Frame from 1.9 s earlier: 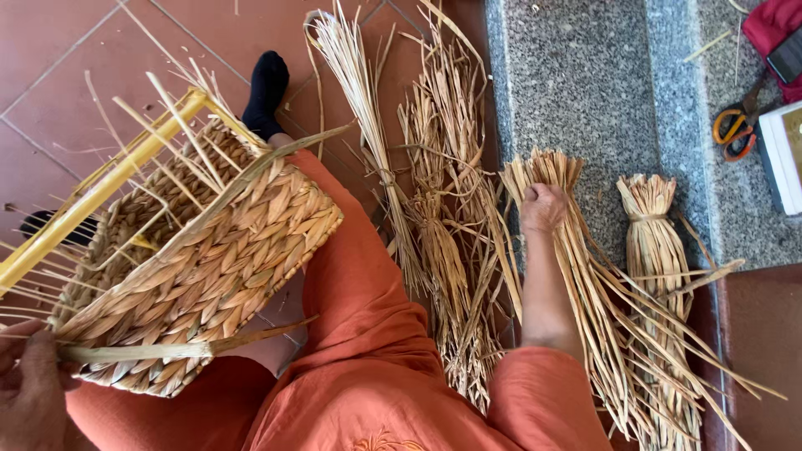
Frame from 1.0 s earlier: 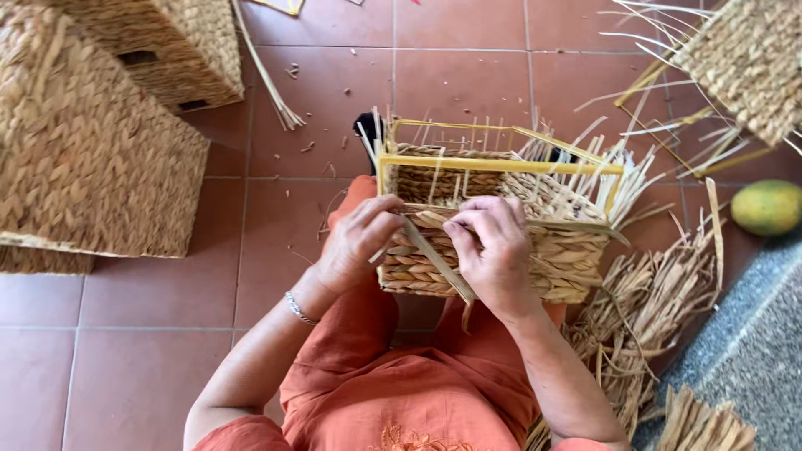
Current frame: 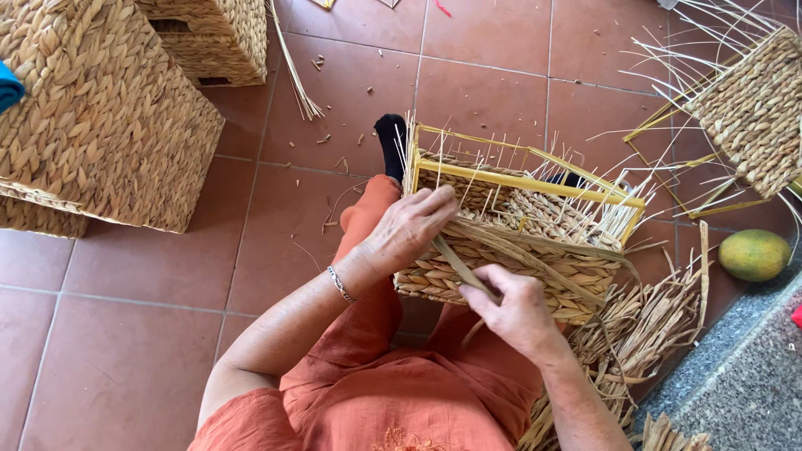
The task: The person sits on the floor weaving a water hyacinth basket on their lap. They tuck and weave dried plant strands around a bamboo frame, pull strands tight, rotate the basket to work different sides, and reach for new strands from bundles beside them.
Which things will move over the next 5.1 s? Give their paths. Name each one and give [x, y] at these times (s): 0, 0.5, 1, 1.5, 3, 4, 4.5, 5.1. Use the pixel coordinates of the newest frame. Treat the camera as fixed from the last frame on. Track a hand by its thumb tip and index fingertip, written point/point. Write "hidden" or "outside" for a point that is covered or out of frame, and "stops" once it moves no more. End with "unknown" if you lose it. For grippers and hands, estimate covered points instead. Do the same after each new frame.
partly woven basket with yellow frame: [514, 232] [528, 226] [530, 217] [527, 215] [528, 214] [535, 212] [527, 216] [522, 219]
flat greenish-tan hyacinth strand: [461, 269] [595, 176] [590, 125] [496, 207] [524, 231] [515, 218] [512, 211] [505, 230]
left hand: [433, 228]/[457, 199] [456, 206]/[455, 195] [459, 199]/[458, 187] [453, 217]/[467, 207] [467, 212]/[496, 194] [473, 226]/[504, 196] [483, 219]/[496, 199] [487, 201]/[483, 189]
right hand: [461, 291]/[466, 276] [494, 222]/[507, 219] [462, 220]/[464, 210] [494, 210]/[516, 206] [523, 246]/[537, 232] [526, 234]/[532, 215] [513, 216]/[527, 195] [507, 237]/[523, 235]

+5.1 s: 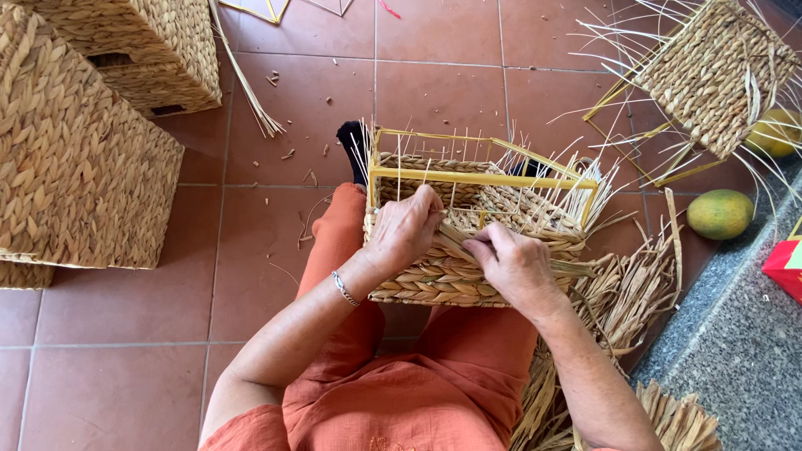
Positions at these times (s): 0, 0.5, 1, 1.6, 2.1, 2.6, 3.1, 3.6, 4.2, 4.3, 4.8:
partly woven basket with yellow frame: [476, 225] [474, 224] [471, 223] [476, 218] [473, 221] [462, 223] [437, 239] [414, 238] [431, 233] [442, 231] [462, 226]
flat greenish-tan hyacinth strand: [461, 238] [526, 244] [496, 239] [526, 123] [566, 175] [572, 240] [492, 273] [457, 240] [492, 237] [511, 234] [564, 232]
long tan hyacinth strand: hidden hidden hidden hidden hidden hidden hidden outside [641, 389] [645, 354] [561, 261]
left hand: [440, 212]/[434, 200] [441, 213]/[438, 198] [452, 242]/[459, 223] [452, 218]/[453, 199] [455, 230]/[464, 220] [442, 229]/[440, 224] [416, 236]/[412, 237] [363, 233]/[359, 229] [404, 230]/[405, 219] [416, 234]/[420, 230] [430, 258]/[435, 248]
right hand: [464, 245]/[479, 241] [587, 264]/[620, 250] [509, 236]/[517, 232] [467, 214]/[471, 206] [491, 212]/[497, 201] [466, 239]/[486, 238] [627, 330]/[635, 330] [651, 438]/[672, 445] [655, 339]/[663, 340] [569, 295]/[579, 292] [453, 240]/[467, 234]

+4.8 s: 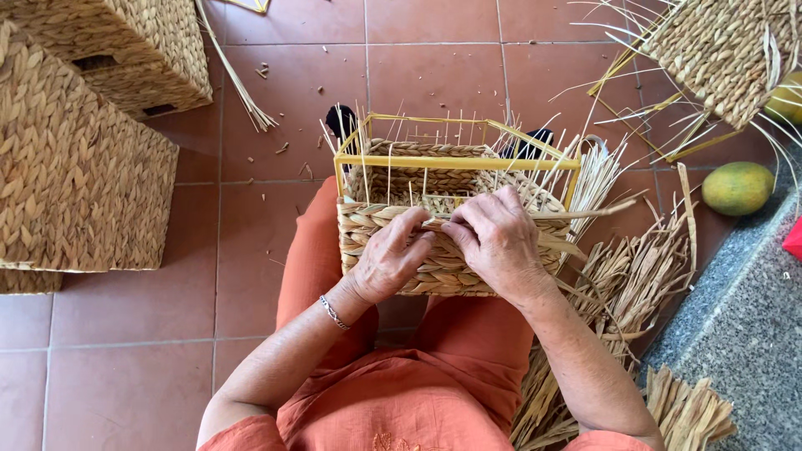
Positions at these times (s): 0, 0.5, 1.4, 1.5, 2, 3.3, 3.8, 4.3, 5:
partly woven basket with yellow frame: [455, 213] [453, 213] [453, 212] [455, 210] [448, 212] [450, 225] [442, 237] [439, 224] [438, 229]
flat greenish-tan hyacinth strand: [564, 214] [575, 229] [556, 228] [558, 231] hidden hidden hidden hidden hidden
long tan hyacinth strand: [558, 246] [556, 286] [517, 273] [554, 293] [530, 226] [453, 275] [424, 222] [430, 176] [511, 188]
left hand: [423, 247]/[427, 237] [428, 222]/[430, 216] [439, 206]/[439, 185] [434, 185]/[430, 173] [398, 124]/[401, 124] [433, 221]/[437, 225] [408, 185]/[394, 185] [449, 185]/[412, 221] [473, 237]/[479, 238]
right hand: [446, 228]/[460, 221] [455, 212]/[463, 214] [534, 299]/[533, 281] [561, 311]/[562, 289] [509, 256]/[510, 253] [453, 277]/[459, 259] [425, 272]/[424, 248] [425, 269]/[428, 248] [481, 258]/[487, 248]

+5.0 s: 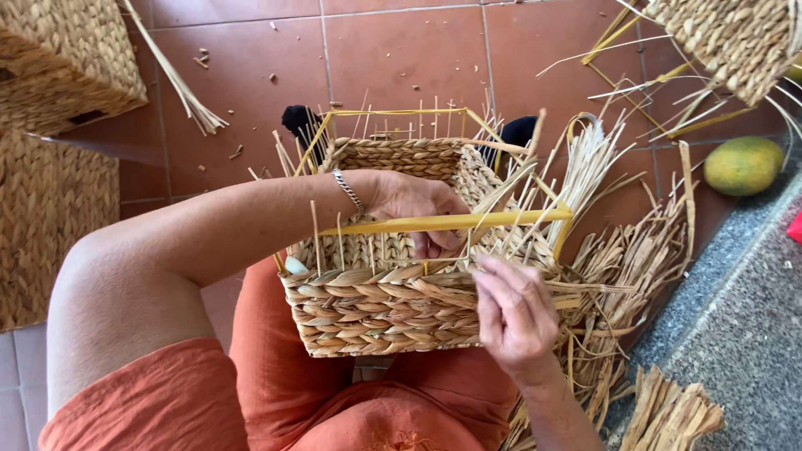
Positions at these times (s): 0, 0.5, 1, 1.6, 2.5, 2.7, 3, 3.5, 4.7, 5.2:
partly woven basket with yellow frame: [420, 244] [420, 243] [419, 234] [416, 229] [416, 228] [422, 221] [425, 217] [420, 226] [429, 225] [426, 231]
long tan hyacinth strand: [501, 194] [513, 201] hidden hidden [460, 261] [458, 268] [440, 276] [498, 363] [460, 289] [481, 282]
left hand: [460, 248]/[467, 245] [458, 252]/[464, 255] [500, 190]/[499, 189] [359, 303]/[362, 284] [373, 256]/[381, 242] [400, 248]/[421, 231] [397, 249]/[424, 237] [429, 254]/[436, 246] [424, 260]/[462, 236] [450, 292]/[475, 247]
right hand: [469, 281]/[475, 273] [479, 277]/[482, 245] [481, 255]/[484, 243] [494, 224]/[491, 228] [483, 281]/[489, 265] [474, 297]/[479, 275] [453, 319]/[458, 298] [520, 413]/[529, 405] [470, 308]/[487, 296] [516, 299]/[509, 293]

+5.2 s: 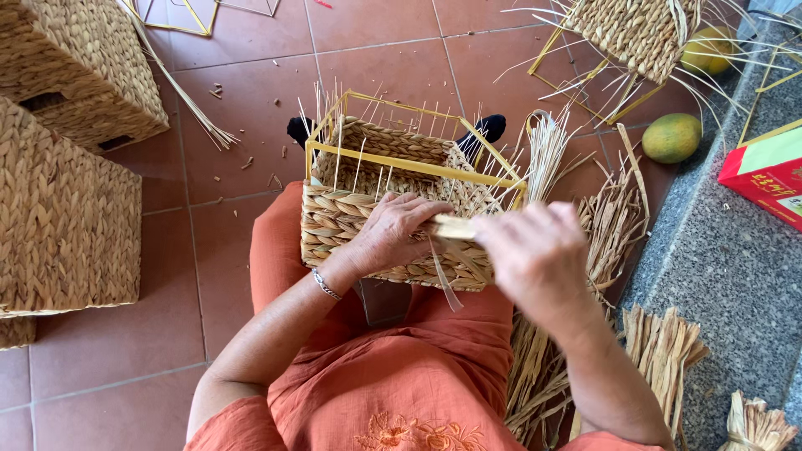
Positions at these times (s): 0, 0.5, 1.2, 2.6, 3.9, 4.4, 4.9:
long tan hyacinth strand: [457, 228] [444, 217] [442, 250] [490, 258] [475, 235] [467, 227] [453, 253]
left hand: [436, 250]/[450, 204] [415, 245]/[428, 226] [424, 213]/[429, 209] [431, 210]/[432, 196] [427, 250]/[456, 217] [444, 237]/[450, 223] [434, 225]/[433, 222]
right hand: [485, 228]/[479, 224] [443, 223]/[454, 210] [452, 247]/[466, 249] [597, 200]/[584, 213] [498, 237]/[505, 230] [475, 232]/[484, 217] [454, 229]/[467, 231]

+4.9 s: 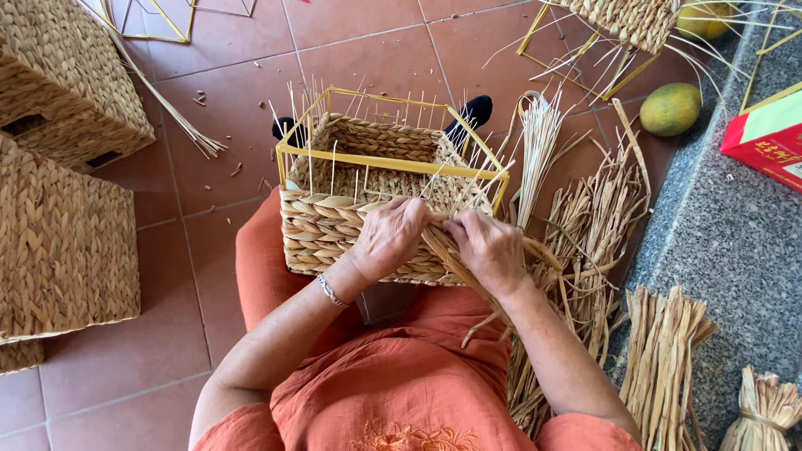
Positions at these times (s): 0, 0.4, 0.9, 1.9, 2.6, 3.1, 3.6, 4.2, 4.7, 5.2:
partly woven basket with yellow frame: [388, 192] [389, 190] [383, 190] [378, 187] [378, 187] [378, 189] [373, 189] stops
long tan hyacinth strand: [445, 244] [484, 235] [484, 216] [469, 210] [472, 211] [501, 213] [469, 264] [479, 273] [472, 265] [470, 266]
left hand: [424, 217]/[422, 215] [431, 201]/[441, 188] [430, 198]/[439, 153] [442, 201]/[433, 195] [435, 194]/[426, 180] [440, 222]/[446, 211] [426, 220]/[433, 213] [440, 204]/[439, 197] [442, 205]/[435, 200] [438, 200]/[431, 195]
right hand: [445, 219]/[459, 221] [523, 255]/[523, 253] [514, 250]/[531, 242] [475, 223]/[477, 221] [442, 208]/[448, 205] [460, 222]/[456, 215] [460, 210]/[484, 203] [446, 202]/[453, 187] [450, 188]/[461, 186] [449, 181]/[461, 182]

